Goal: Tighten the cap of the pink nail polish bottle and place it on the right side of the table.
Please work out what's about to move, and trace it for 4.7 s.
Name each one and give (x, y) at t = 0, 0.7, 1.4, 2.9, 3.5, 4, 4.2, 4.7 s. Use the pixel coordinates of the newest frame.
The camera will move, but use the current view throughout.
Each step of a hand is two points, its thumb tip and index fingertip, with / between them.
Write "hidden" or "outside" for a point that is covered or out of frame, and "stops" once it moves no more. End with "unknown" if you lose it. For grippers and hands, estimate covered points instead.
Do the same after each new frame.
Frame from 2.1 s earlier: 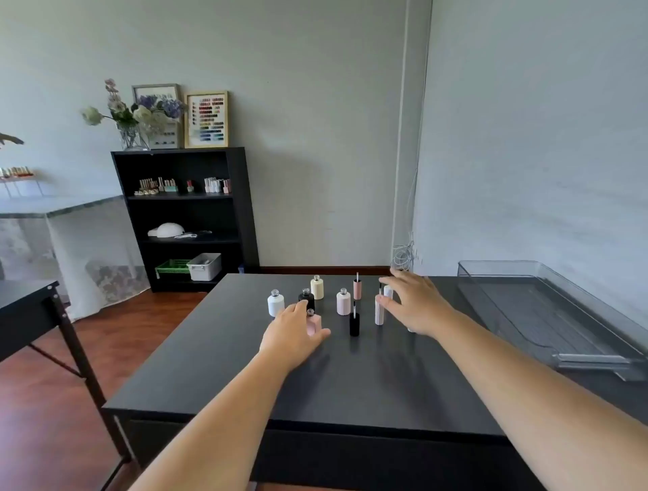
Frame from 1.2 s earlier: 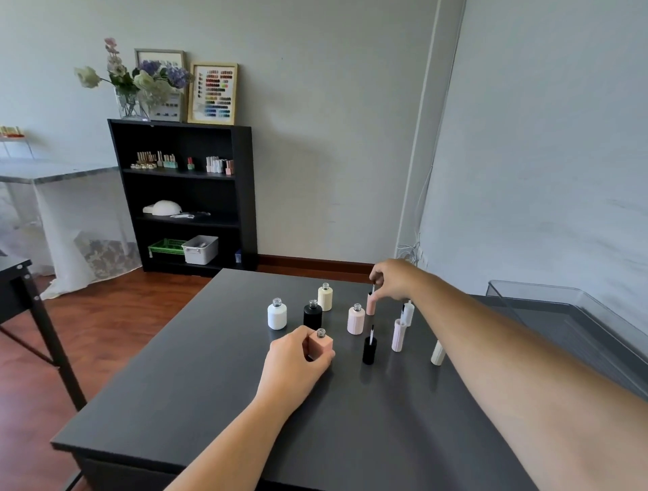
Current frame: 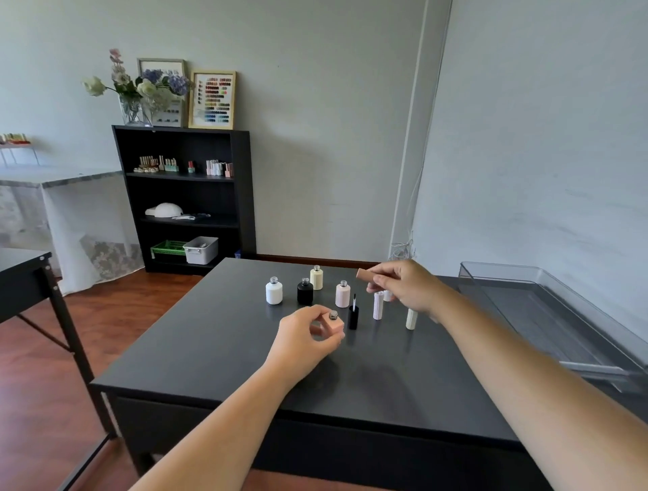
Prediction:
pink square nail polish bottle: (332, 325) (338, 339) (329, 337) stops
pink brush cap: (367, 275) (382, 329) (385, 326) (362, 342) stops
left hand: (343, 335)/(340, 320) (348, 350)/(343, 332) (337, 350)/(336, 330) stops
right hand: (375, 276)/(360, 276) (385, 320)/(383, 324) (393, 321)/(382, 323) (369, 328)/(366, 342) (365, 334)/(360, 333) (366, 337)/(361, 338) (371, 323)/(361, 344) (362, 339)/(360, 333)

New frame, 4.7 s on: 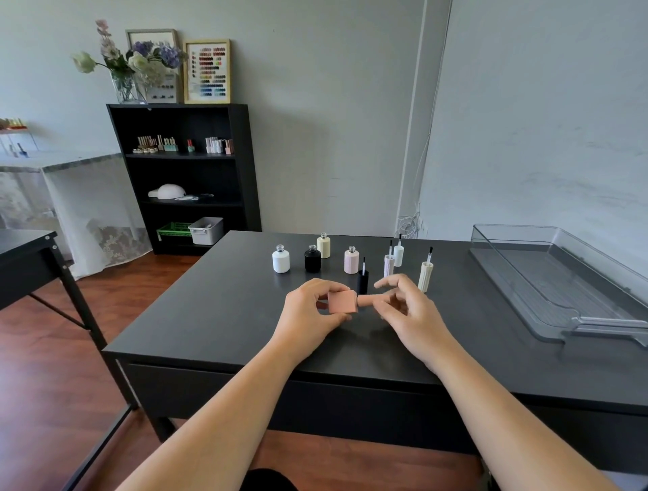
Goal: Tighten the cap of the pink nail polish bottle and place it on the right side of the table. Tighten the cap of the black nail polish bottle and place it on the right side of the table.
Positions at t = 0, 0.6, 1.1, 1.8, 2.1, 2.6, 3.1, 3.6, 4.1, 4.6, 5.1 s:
pink square nail polish bottle: (342, 302) (342, 302) (344, 306) (367, 296) (429, 276) (455, 274) stops
pink brush cap: (372, 300) (371, 301) (373, 301) (390, 284) (446, 257) (461, 252) stops
black nail polish bottle: (312, 260) (312, 260) (312, 260) (312, 260) (312, 260) (313, 258) (323, 260) (329, 278) (327, 283) (337, 290) (337, 291)
black brush cap: (362, 281) (362, 281) (362, 281) (362, 281) (362, 281) (362, 281) (362, 281) (362, 281) (364, 277) (393, 286) (393, 285)
left hand: (349, 315)/(350, 289) (349, 317)/(351, 290) (353, 320)/(353, 294) (367, 313)/(353, 278) (338, 271)/(315, 249) (329, 264)/(302, 249) (333, 262)/(322, 255) (341, 284)/(332, 272) (339, 291)/(331, 275) (346, 300)/(343, 276) (345, 303)/(346, 284)
right hand: (374, 299)/(372, 293) (378, 291)/(374, 310) (379, 297)/(371, 304) (397, 271)/(391, 280) (450, 237)/(447, 252) (453, 239)/(457, 249) (464, 231)/(464, 241) (369, 274)/(374, 267) (356, 279)/(362, 273) (390, 281)/(374, 274) (391, 283)/(389, 280)

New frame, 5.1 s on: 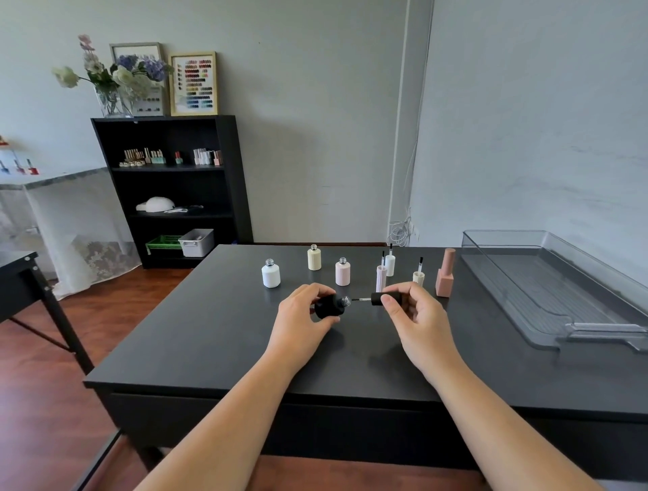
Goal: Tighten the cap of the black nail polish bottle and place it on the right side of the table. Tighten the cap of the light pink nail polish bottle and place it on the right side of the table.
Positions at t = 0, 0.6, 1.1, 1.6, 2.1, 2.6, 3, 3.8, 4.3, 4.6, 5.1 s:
black nail polish bottle: (329, 307) (336, 311) (336, 311) (336, 311) (336, 312) (337, 313) (338, 314) (433, 310) (460, 300) stops
black brush cap: (386, 299) (369, 307) (363, 310) (362, 310) (364, 310) (364, 315) (365, 313) (446, 286) (469, 276) stops
left hand: (337, 318)/(338, 298) (342, 323)/(347, 300) (343, 323)/(349, 299) (343, 324)/(348, 299) (342, 324)/(348, 301) (344, 325)/(349, 302) (344, 326)/(351, 301) (347, 294)/(334, 269) (358, 278)/(339, 259) (356, 276)/(347, 267) (357, 287)/(351, 274)
right hand: (383, 296)/(381, 293) (371, 313)/(362, 304) (370, 304)/(368, 316) (367, 302)/(369, 313) (367, 310)/(365, 304) (369, 303)/(375, 329) (366, 312)/(364, 312) (440, 280)/(439, 281) (457, 273)/(466, 276) (456, 273)/(466, 269) (388, 283)/(395, 268)

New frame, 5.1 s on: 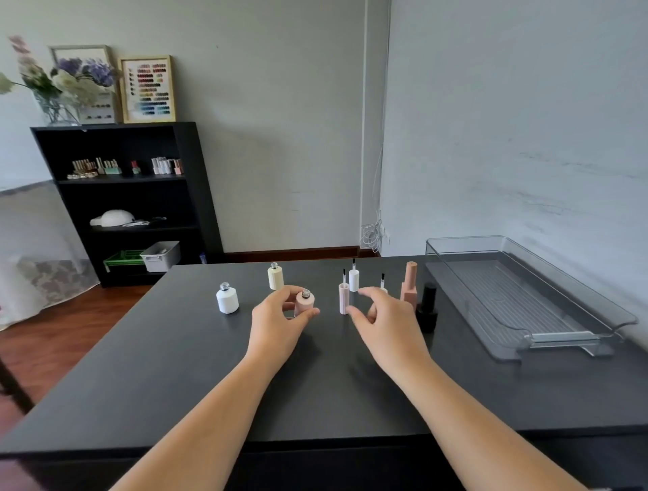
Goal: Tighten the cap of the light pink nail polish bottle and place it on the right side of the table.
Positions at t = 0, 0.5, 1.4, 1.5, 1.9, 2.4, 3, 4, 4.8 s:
light pink nail polish bottle: (304, 303) (294, 314) (295, 326) (290, 324) (293, 334) (293, 336) (299, 337) stops
light pink brush cap: (344, 299) (344, 295) (351, 323) (354, 318) (358, 324) (350, 331) (337, 331) stops
left hand: (317, 309)/(310, 296) (308, 321)/(300, 306) (310, 332)/(299, 317) (307, 330)/(294, 317) (309, 342)/(306, 326) (308, 346)/(310, 329) (313, 347)/(315, 326) stops
right hand: (348, 304)/(356, 287) (337, 296)/(342, 295) (346, 316)/(343, 327) (350, 312)/(343, 324) (350, 325)/(348, 321) (343, 335)/(340, 330) (341, 328)/(333, 325) (341, 323)/(338, 334) (335, 335)/(332, 328)

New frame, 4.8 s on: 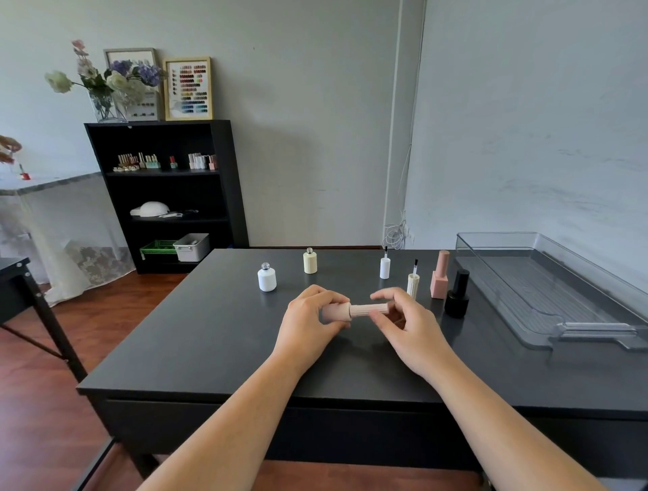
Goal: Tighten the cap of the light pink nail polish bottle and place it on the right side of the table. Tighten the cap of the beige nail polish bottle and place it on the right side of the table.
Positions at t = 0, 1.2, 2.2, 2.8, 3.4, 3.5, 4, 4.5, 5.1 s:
light pink nail polish bottle: (336, 313) (412, 252) (415, 266) stops
light pink brush cap: (370, 309) (425, 232) (418, 243) stops
beige nail polish bottle: (310, 262) (310, 262) (326, 258) (343, 285) (343, 292) (344, 291) (341, 305) (339, 304) (348, 309)
beige brush cap: (412, 286) (412, 286) (412, 286) (413, 286) (407, 282) (402, 282) (392, 297) (400, 298) (382, 307)
left hand: (348, 322)/(351, 303) (331, 266)/(306, 240) (334, 262)/(327, 254) (353, 291)/(347, 280) (353, 298)/(350, 284) (354, 296)/(351, 280) (355, 314)/(350, 297) (350, 312)/(351, 296) (357, 319)/(360, 301)
right hand: (371, 311)/(368, 304) (425, 220)/(424, 224) (416, 228)/(420, 229) (413, 281)/(418, 277) (400, 282)/(404, 290) (394, 281)/(399, 293) (398, 297)/(379, 296) (401, 297)/(395, 296) (386, 302)/(380, 309)

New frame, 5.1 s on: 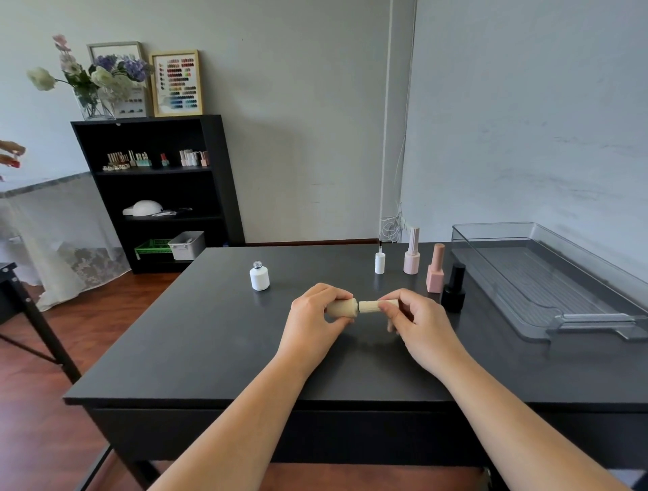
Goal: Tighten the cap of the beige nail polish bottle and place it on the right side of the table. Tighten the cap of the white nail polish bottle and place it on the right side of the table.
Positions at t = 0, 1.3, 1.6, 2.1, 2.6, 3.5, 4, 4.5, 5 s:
beige nail polish bottle: (342, 308) (340, 307) (341, 307) (341, 309) (342, 308) (355, 307) (393, 291) stops
beige brush cap: (377, 306) (375, 304) (374, 304) (374, 306) (372, 309) (381, 291) (398, 265) stops
white nail polish bottle: (259, 277) (259, 277) (259, 277) (259, 277) (259, 277) (259, 277) (259, 277) (266, 274) (305, 270)
left hand: (352, 318)/(355, 300) (350, 318)/(352, 298) (351, 318)/(353, 297) (351, 319)/(354, 298) (352, 319)/(355, 299) (354, 314)/(349, 287) (283, 278)/(254, 252) (276, 277)/(265, 268) (316, 280)/(307, 267)
right hand: (381, 300)/(375, 308) (378, 308)/(374, 300) (379, 299)/(377, 301) (380, 303)/(379, 314) (379, 299)/(379, 317) (382, 286)/(380, 289) (392, 254)/(397, 263) (389, 243)/(395, 249) (379, 241)/(387, 236)

